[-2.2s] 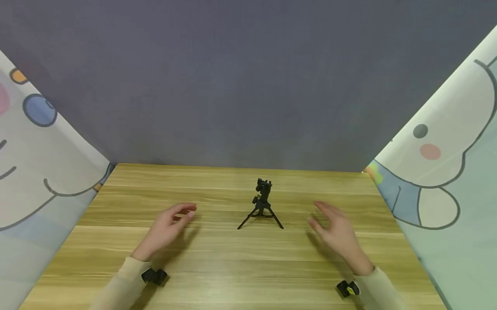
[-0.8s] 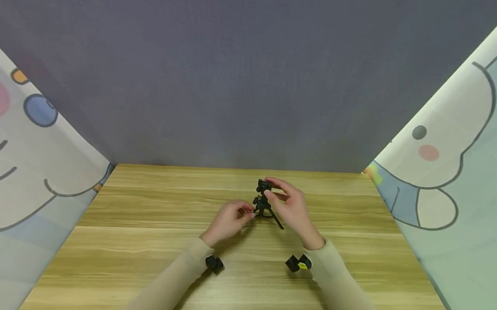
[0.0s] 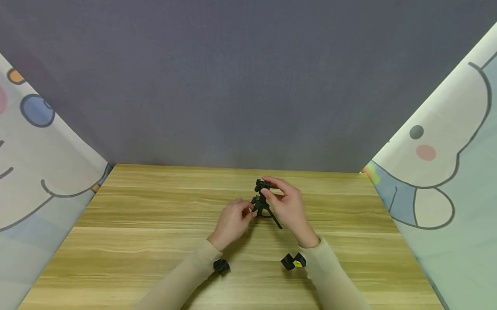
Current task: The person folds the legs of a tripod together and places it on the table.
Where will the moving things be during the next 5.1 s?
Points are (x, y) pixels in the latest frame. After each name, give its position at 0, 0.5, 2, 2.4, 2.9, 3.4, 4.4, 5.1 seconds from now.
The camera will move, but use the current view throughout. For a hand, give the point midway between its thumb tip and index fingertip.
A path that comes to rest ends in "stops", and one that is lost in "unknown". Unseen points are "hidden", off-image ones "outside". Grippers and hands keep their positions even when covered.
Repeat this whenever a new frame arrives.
right hand: (261, 186) (259, 187) (259, 187) (260, 187) (268, 197) (267, 212) (263, 220) (272, 216)

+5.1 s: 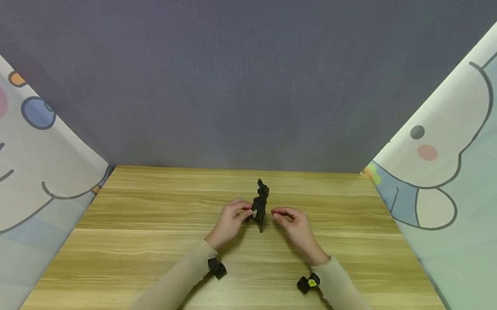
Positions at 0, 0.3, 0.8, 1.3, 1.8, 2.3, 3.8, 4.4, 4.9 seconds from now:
left hand: (253, 214) (256, 215) (260, 220) (256, 214) (257, 213) (255, 206) (251, 185) (234, 191) (232, 202)
right hand: (273, 217) (275, 216) (272, 215) (264, 218) (264, 220) (262, 221) (264, 222) (279, 219) (285, 215)

